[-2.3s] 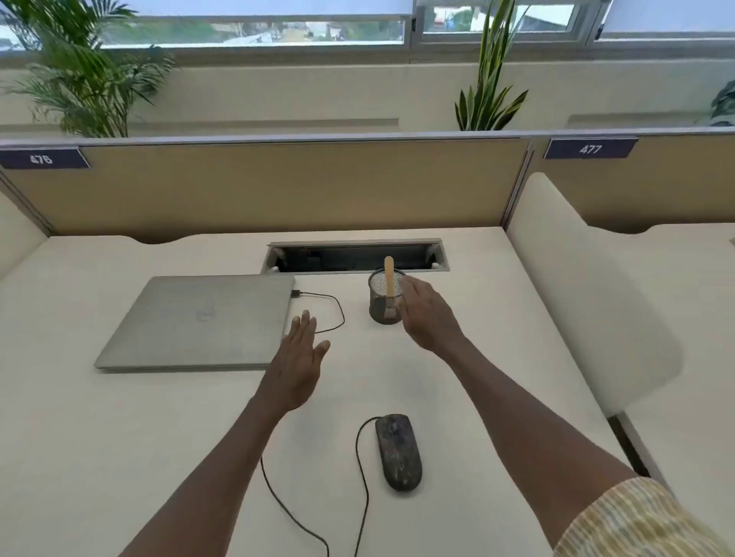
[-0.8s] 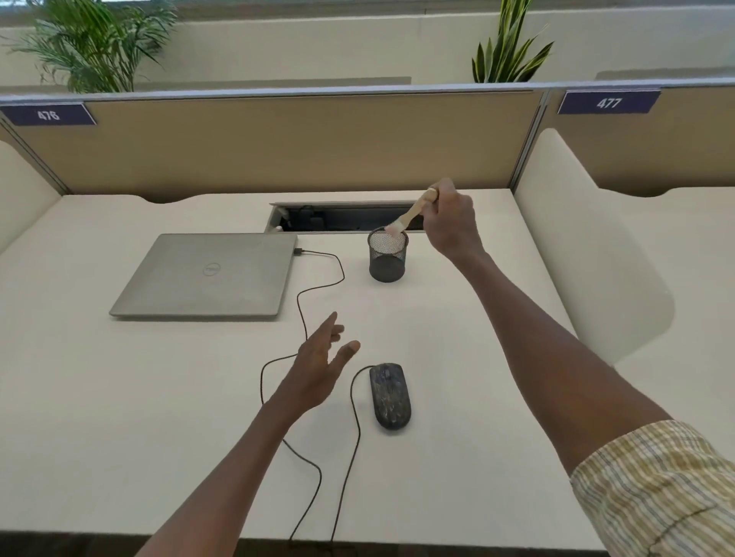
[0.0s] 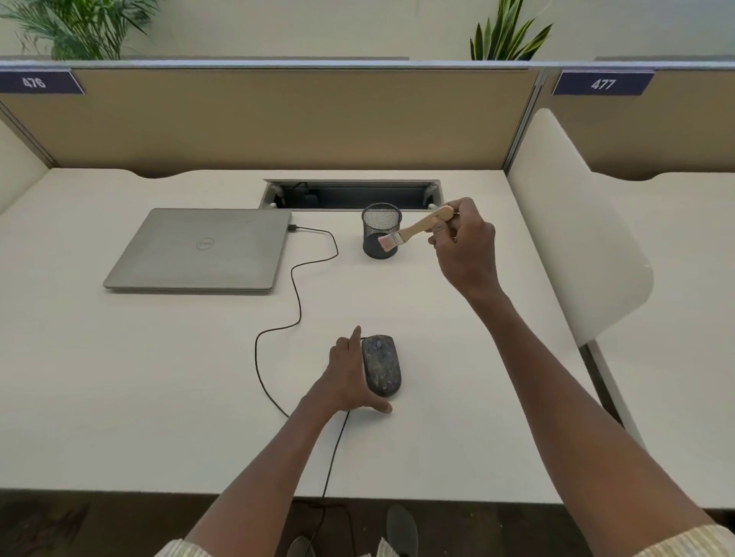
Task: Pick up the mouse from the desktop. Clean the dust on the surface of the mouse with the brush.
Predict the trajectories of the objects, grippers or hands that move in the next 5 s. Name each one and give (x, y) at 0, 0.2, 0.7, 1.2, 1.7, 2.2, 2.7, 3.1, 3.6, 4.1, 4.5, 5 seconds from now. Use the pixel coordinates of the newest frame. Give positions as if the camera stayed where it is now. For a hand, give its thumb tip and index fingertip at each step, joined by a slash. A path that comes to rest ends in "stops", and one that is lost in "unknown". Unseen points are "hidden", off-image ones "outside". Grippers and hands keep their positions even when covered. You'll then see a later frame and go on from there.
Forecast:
dusty black wired mouse: (381, 365) (381, 365) (382, 364) (377, 361) (303, 381) (163, 510) outside outside outside outside outside outside
small wooden-handled brush: (415, 229) (417, 232) (407, 240) (408, 245) (364, 286) (221, 434) outside outside outside outside outside outside
left hand: (396, 408)/(352, 327) (397, 408)/(354, 329) (399, 403)/(359, 332) (396, 394)/(363, 338) (319, 431)/(291, 351) outside/(163, 445) outside outside outside outside outside outside
right hand: (441, 217)/(442, 216) (442, 222)/(442, 218) (428, 231)/(430, 229) (429, 235)/(431, 232) (391, 280)/(397, 278) (264, 417)/(252, 420) outside outside outside outside outside outside

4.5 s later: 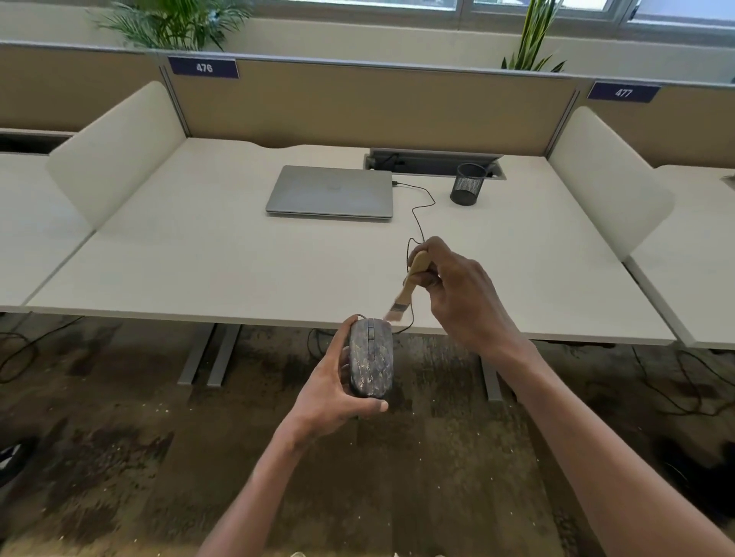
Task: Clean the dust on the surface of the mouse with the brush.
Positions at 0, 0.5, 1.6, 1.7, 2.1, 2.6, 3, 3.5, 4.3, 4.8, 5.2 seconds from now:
dusty black wired mouse: (371, 358) (377, 360) (390, 378) (391, 377) (396, 378) (396, 386) (385, 386) (374, 382) stops
small wooden-handled brush: (408, 287) (414, 287) (424, 313) (421, 306) (414, 314) (415, 317) (406, 316) (400, 322) (391, 333) (391, 322) (397, 326)
left hand: (390, 406)/(360, 314) (394, 411)/(363, 317) (406, 433)/(375, 332) (407, 433)/(379, 332) (411, 435)/(382, 332) (409, 442)/(386, 340) (397, 443)/(374, 343) (394, 440)/(361, 340) (397, 432)/(358, 336) stops
right hand: (423, 274)/(416, 264) (430, 274)/(425, 265) (438, 298)/(432, 291) (437, 292)/(431, 283) (434, 298)/(418, 289) (436, 303)/(421, 294) (424, 304)/(411, 294) (416, 309)/(400, 298) (407, 321)/(390, 307) (404, 313)/(392, 302) (412, 313)/(399, 302)

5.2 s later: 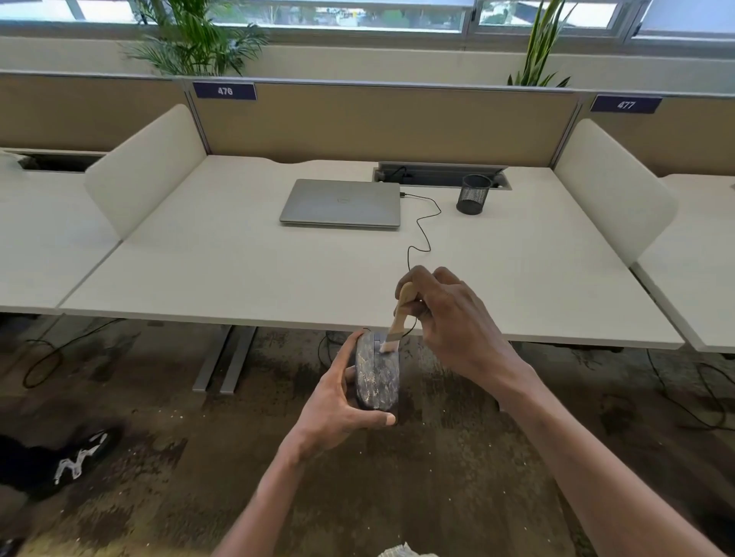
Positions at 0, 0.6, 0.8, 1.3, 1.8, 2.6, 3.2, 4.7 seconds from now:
dusty black wired mouse: (378, 370) (377, 367) (376, 367) (374, 367) (374, 355) (377, 347) (380, 355) (384, 358)
small wooden-handled brush: (400, 317) (406, 307) (405, 312) (410, 310) (416, 299) (415, 288) (421, 301) (413, 290)
left hand: (398, 423)/(363, 331) (400, 420)/(360, 329) (399, 420)/(361, 329) (398, 420)/(360, 330) (395, 406)/(359, 319) (399, 397)/(361, 310) (400, 406)/(364, 318) (401, 408)/(369, 320)
right hand: (414, 305)/(401, 294) (422, 296)/(413, 285) (420, 298)/(410, 289) (425, 297)/(418, 287) (432, 288)/(427, 279) (432, 278)/(427, 268) (440, 290)/(431, 278) (430, 280)/(418, 269)

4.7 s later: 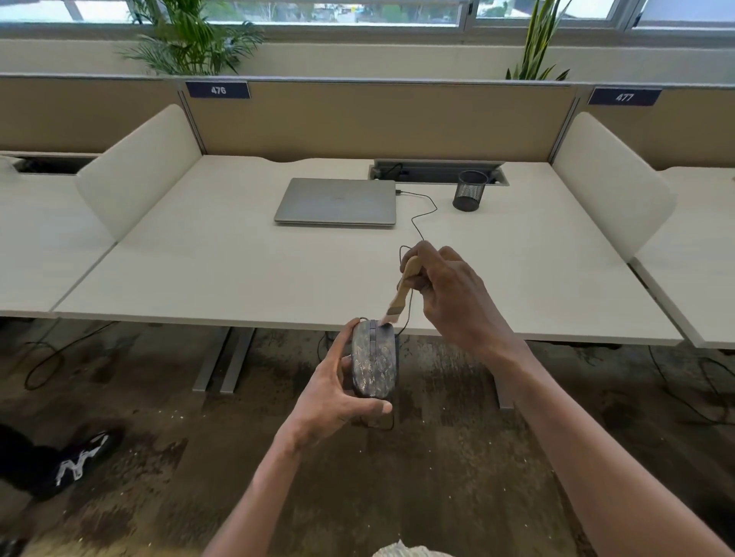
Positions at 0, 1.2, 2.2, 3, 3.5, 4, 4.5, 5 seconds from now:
small wooden-handled brush: (402, 291) (391, 294) (385, 300) (400, 293) (416, 290) (410, 298) (395, 307) (393, 301)
right hand: (419, 281)/(407, 270) (409, 280)/(392, 271) (407, 285)/(387, 281) (421, 280)/(407, 275) (441, 278)/(435, 270) (428, 284)/(419, 275) (416, 295)/(400, 284) (411, 290)/(400, 278)

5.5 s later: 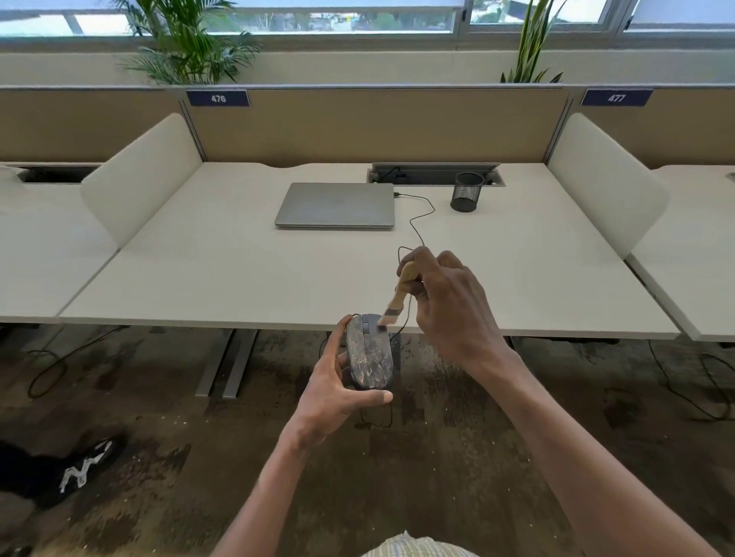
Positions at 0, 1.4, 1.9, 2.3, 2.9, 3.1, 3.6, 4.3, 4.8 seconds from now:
dusty black wired mouse: (370, 351) (368, 360) (358, 344) (357, 338) (358, 335) (363, 341) (363, 347) (362, 354) (364, 354)
small wooden-handled brush: (399, 296) (386, 286) (423, 283) (418, 294) (419, 297) (423, 287) (406, 295) (403, 305) (407, 301)
left hand: (398, 400)/(354, 316) (390, 412)/(355, 322) (383, 395)/(347, 309) (384, 389)/(348, 307) (382, 386)/(346, 306) (386, 390)/(350, 306) (390, 397)/(350, 311) (391, 404)/(350, 319) (392, 405)/(352, 319)
right hand: (417, 288)/(403, 272) (405, 269)/(390, 263) (447, 276)/(443, 266) (443, 287)/(439, 277) (448, 295)/(442, 282) (447, 283)/(446, 272) (425, 285)/(415, 271) (421, 296)/(409, 280) (425, 288)/(417, 277)

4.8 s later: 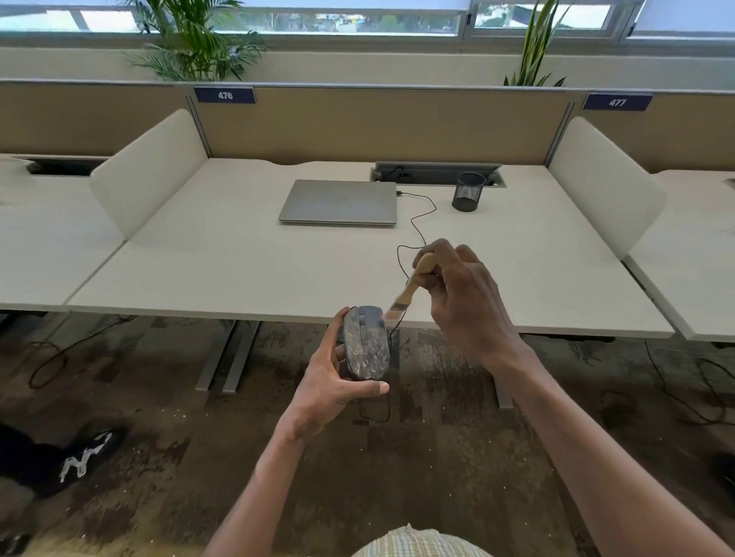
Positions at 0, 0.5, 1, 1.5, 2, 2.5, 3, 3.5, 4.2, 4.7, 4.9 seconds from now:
small wooden-handled brush: (409, 289) (408, 282) (391, 300) (384, 304) (383, 301) (387, 298) (403, 287) (408, 290) (402, 265) (389, 268) (386, 274)
left hand: (392, 391)/(354, 308) (392, 386)/(358, 306) (396, 388)/(357, 305) (398, 386)/(358, 302) (399, 386)/(359, 304) (398, 385)/(358, 304) (396, 379)/(356, 301) (391, 375)/(355, 299) (395, 390)/(367, 305) stops
right hand: (427, 277)/(419, 266) (423, 274)/(417, 261) (408, 292)/(400, 276) (400, 296)/(386, 281) (401, 294)/(385, 279) (402, 290)/(391, 279) (420, 275)/(409, 265) (426, 280)/(416, 268) (424, 255)/(406, 237) (412, 257)/(393, 240) (403, 259)/(383, 246)

